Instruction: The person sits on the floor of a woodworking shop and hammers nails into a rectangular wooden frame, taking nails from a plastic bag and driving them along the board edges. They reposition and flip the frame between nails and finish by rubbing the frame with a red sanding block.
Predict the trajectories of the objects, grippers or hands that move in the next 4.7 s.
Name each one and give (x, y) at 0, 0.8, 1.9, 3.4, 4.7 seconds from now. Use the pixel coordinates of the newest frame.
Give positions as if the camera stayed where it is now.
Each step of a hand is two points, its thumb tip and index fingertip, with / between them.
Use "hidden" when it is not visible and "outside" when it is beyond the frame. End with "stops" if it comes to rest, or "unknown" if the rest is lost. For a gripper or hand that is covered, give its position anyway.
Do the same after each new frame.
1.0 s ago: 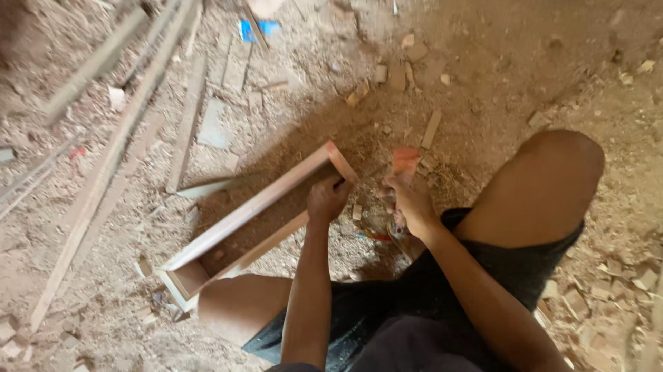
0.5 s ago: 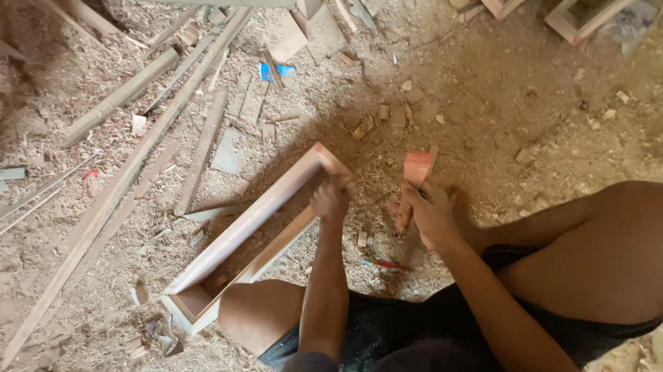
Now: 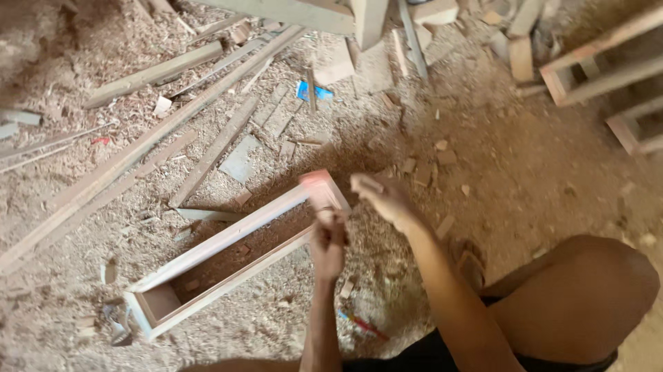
putty knife with red-stained blade: (322, 205) (263, 210) (267, 199) (268, 201) (278, 206)
left hand: (338, 221)/(337, 217) (284, 213)/(285, 227) (287, 208)/(288, 219) (289, 211)/(290, 221) (291, 216)/(291, 226)
right hand: (356, 183)/(350, 182) (370, 39)/(374, 40) (362, 208)/(339, 206) (383, 211)/(351, 197) (385, 190)/(373, 171)

